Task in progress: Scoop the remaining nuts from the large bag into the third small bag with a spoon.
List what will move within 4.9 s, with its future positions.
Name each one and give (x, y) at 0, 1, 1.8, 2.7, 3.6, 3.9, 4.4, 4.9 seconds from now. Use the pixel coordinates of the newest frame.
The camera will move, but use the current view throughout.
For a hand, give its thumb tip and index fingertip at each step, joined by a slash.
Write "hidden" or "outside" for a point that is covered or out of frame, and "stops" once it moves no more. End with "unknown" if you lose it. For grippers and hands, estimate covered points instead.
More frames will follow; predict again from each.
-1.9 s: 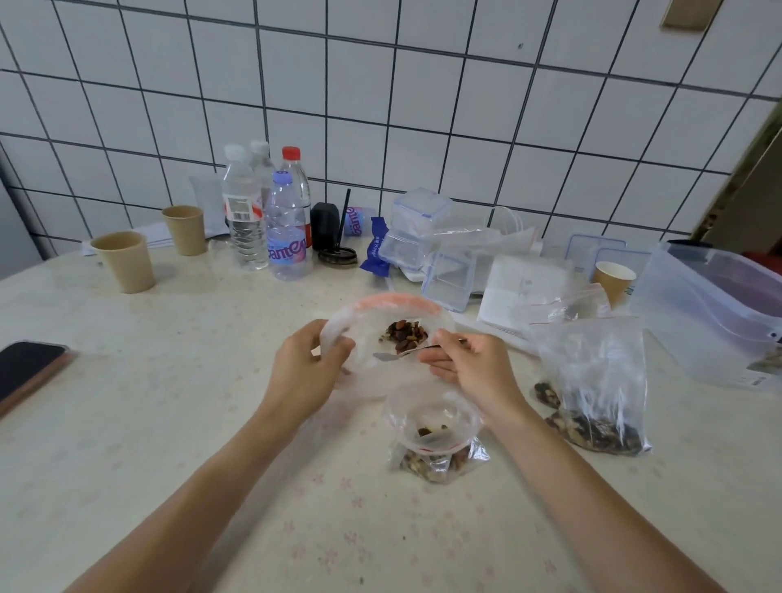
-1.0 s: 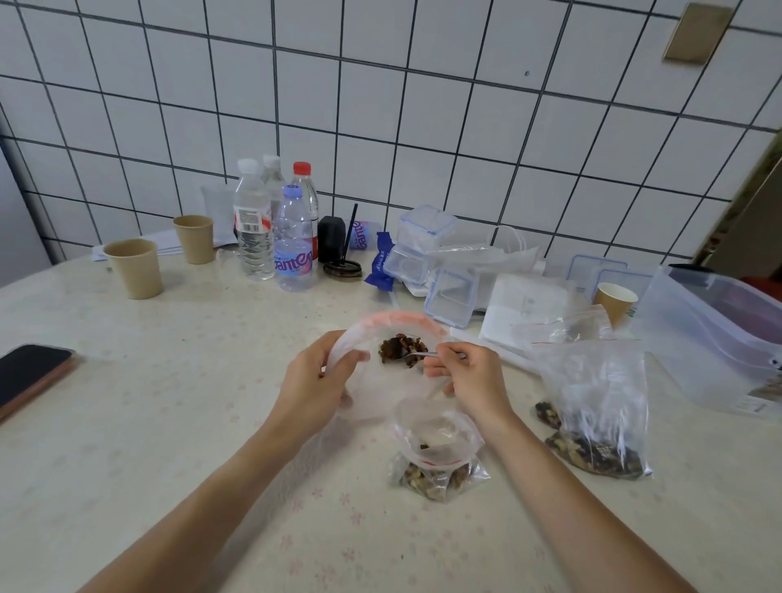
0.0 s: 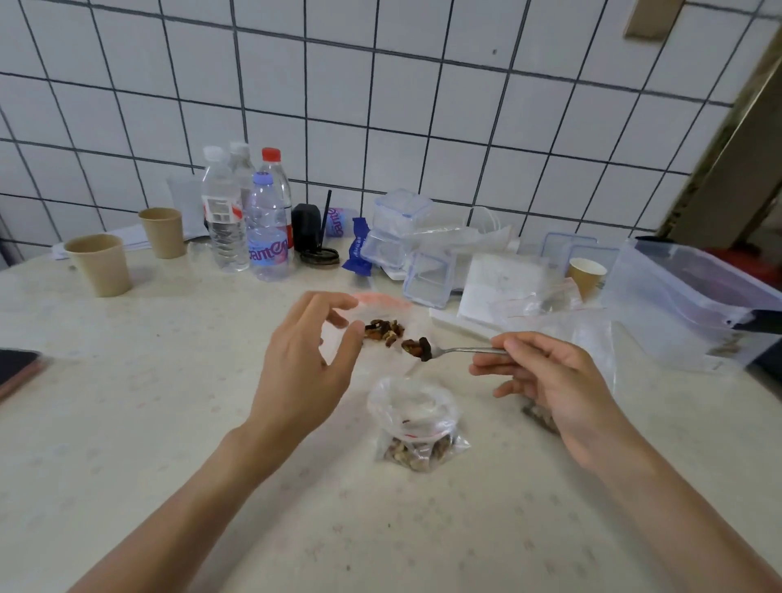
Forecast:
metal spoon: (457, 350) (470, 370) (398, 335) (407, 334) (449, 351) (467, 397) (481, 433) (439, 344)
left hand: (358, 321)/(355, 306) (379, 348)/(379, 354) (324, 329)/(332, 321) (313, 321)/(329, 314) (353, 315)/(347, 307) (397, 365)/(381, 386) (395, 380)/(391, 384) (386, 317)/(386, 320)
right hand: (509, 341)/(489, 347) (512, 368)/(497, 369) (410, 330)/(401, 332) (425, 336)/(415, 332) (493, 350)/(478, 350) (506, 390)/(491, 392) (524, 445)/(504, 439) (473, 341)/(461, 341)

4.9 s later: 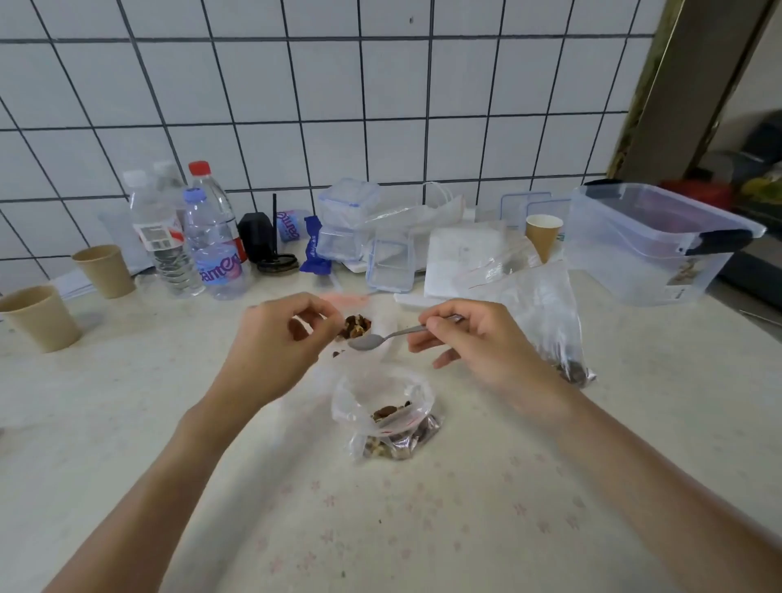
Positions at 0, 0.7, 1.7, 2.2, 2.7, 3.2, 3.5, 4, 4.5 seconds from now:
metal spoon: (401, 331) (365, 324) (374, 323) (366, 329) (372, 328) (429, 339) (444, 386) (435, 396) (400, 333)
large translucent bag with orange zip strip: (346, 337) (324, 343) (330, 344) (332, 346) (331, 341) (354, 329) (326, 331) stops
left hand: (341, 316)/(341, 318) (335, 292)/(327, 309) (338, 290)/(345, 285) (336, 291)/(350, 278) (328, 286)/(338, 269) (347, 301)/(349, 289) (364, 369)/(341, 408) (353, 379)/(350, 391) (302, 318)/(271, 303)
right hand: (434, 321)/(422, 324) (379, 316)/(369, 323) (389, 319)/(379, 317) (381, 323)/(370, 324) (396, 324)/(383, 324) (473, 331)/(457, 332) (480, 375)/(466, 378) (471, 391)/(449, 394) (431, 322)/(418, 326)

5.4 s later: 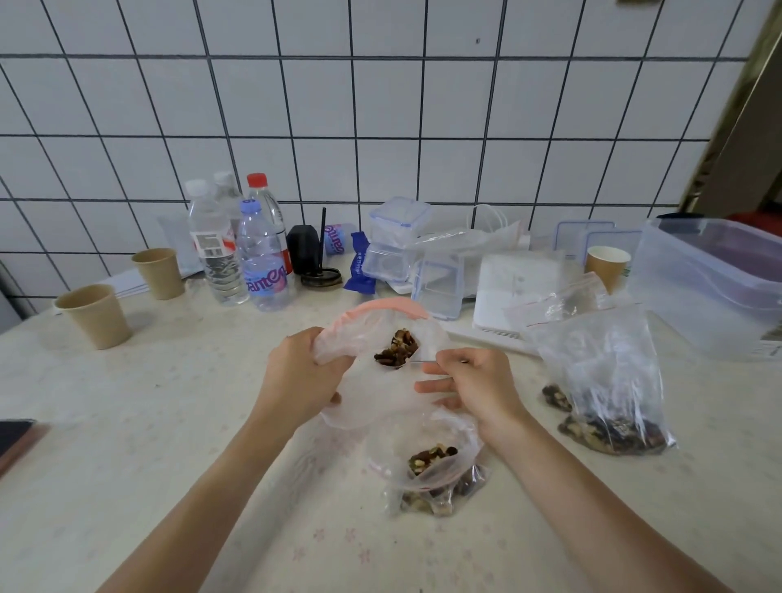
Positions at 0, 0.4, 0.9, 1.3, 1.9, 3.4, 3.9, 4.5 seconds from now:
metal spoon: (422, 362) (417, 355) (426, 354) (451, 358) (500, 456) (420, 346) (424, 342) (429, 339)
large translucent bag with orange zip strip: (378, 364) (377, 365) (368, 364) (367, 363) (367, 370) (372, 380) (374, 382) (381, 384)
left hand: (350, 347)/(345, 346) (359, 351)/(348, 349) (314, 358)/(325, 330) (341, 353)/(318, 308) (393, 427)/(389, 451) (372, 314)/(372, 321) (382, 343)/(367, 333) (364, 353)/(377, 347)
right hand: (442, 356)/(435, 359) (439, 347)/(432, 347) (448, 353)/(441, 351) (489, 352)/(476, 352) (536, 465)/(515, 457) (436, 330)/(429, 339) (448, 333)/(437, 333) (460, 332)/(448, 333)

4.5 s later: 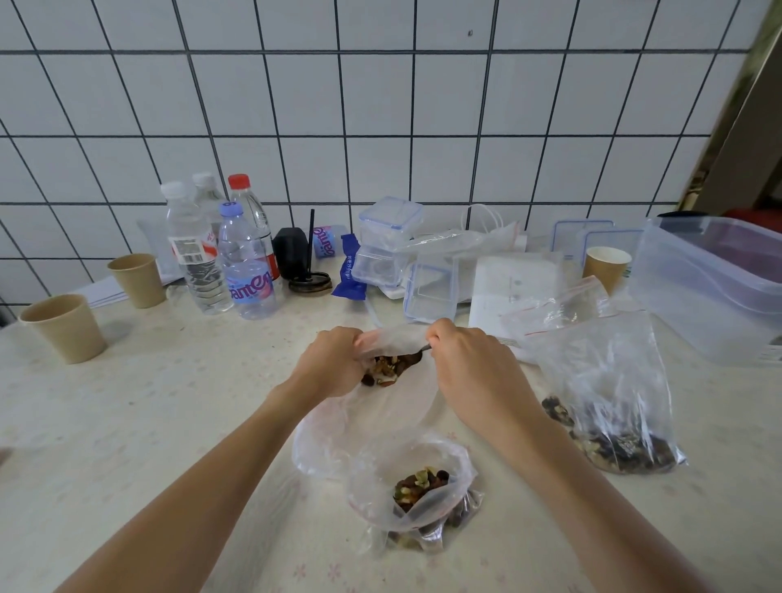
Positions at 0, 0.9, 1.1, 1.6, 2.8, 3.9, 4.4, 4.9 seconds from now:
metal spoon: (420, 351) (428, 356) (440, 353) (428, 364) (499, 456) (432, 378) (413, 377) (411, 375)
left hand: (353, 364)/(366, 357) (376, 349)/(374, 356) (374, 346)/(376, 357) (368, 343)/(363, 361) (407, 425)/(401, 446) (360, 392)/(312, 371) (370, 409)/(328, 385) (368, 407)/(342, 384)
right hand: (453, 343)/(441, 344) (453, 346)/(441, 349) (465, 337)/(451, 350) (455, 354)/(441, 359) (549, 441)/(531, 449) (466, 363)/(453, 371) (434, 357)/(425, 370) (428, 364)/(420, 372)

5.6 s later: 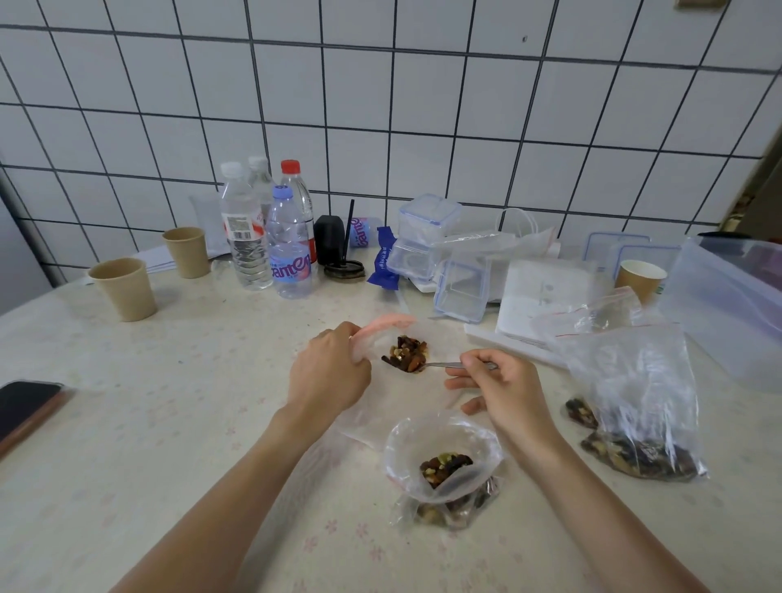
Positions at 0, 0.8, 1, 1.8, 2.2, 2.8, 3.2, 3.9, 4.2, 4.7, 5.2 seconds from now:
metal spoon: (442, 364) (512, 410) (518, 460) (499, 399) (444, 367) (437, 362) (444, 362) (438, 361) (442, 364) (500, 393) (489, 500)
left hand: (361, 353)/(358, 334) (409, 402)/(390, 442) (409, 420)/(407, 444) (376, 383)/(380, 396) (377, 353)/(333, 334) (375, 366)/(365, 350) (365, 327)/(367, 340) (360, 328)/(368, 327) (377, 332)/(360, 316) (388, 354)/(374, 338) (407, 424)/(411, 441)
right hand: (469, 358)/(460, 362) (559, 397)/(544, 403) (554, 444)/(542, 453) (547, 389)/(530, 394) (475, 352)/(464, 359) (457, 346)/(447, 361) (464, 350)/(452, 360) (465, 354)/(454, 360) (471, 355)/(460, 361) (542, 383)/(527, 389) (526, 502)/(503, 503)

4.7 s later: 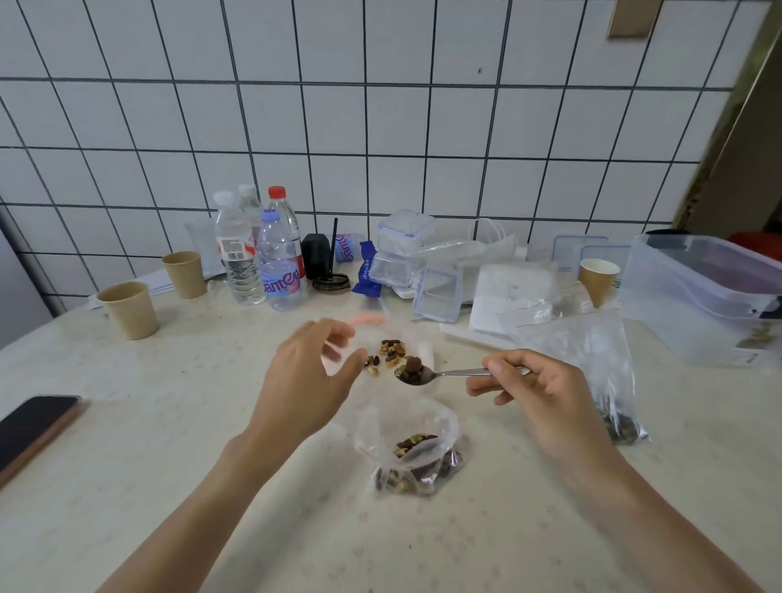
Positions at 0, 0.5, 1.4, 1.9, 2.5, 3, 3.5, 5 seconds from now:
metal spoon: (459, 373) (444, 451) (435, 365) (407, 363) (418, 360) (426, 363) (458, 370) (425, 365)
left hand: (366, 348)/(353, 335) (383, 403)/(386, 418) (327, 365)/(284, 347) (348, 357)/(343, 351) (338, 348)/(344, 341) (333, 353)/(328, 346) (349, 362)/(341, 356) (349, 332)/(337, 315)
right hand: (493, 362)/(481, 368) (470, 449)/(456, 453) (464, 361)/(457, 360) (422, 359)/(415, 363) (433, 355)/(426, 355) (444, 361)/(438, 358) (489, 363)/(481, 363) (450, 357)/(442, 361)

